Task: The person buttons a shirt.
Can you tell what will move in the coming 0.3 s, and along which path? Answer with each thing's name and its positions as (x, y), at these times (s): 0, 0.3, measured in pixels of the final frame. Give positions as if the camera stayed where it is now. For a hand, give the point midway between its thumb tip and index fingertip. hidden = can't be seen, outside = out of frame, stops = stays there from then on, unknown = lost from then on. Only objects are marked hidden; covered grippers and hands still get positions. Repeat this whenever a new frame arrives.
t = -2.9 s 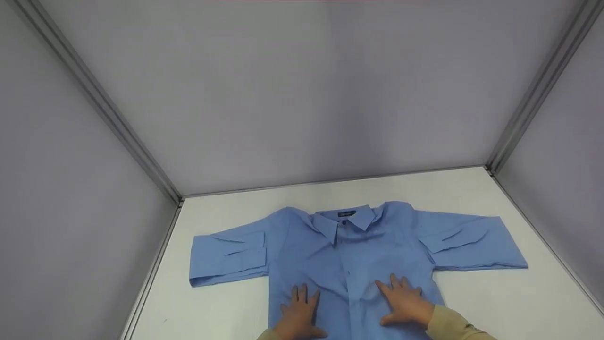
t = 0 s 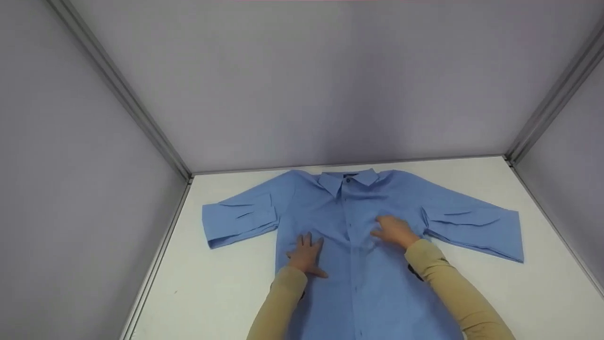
right hand: (372, 229) (356, 191)

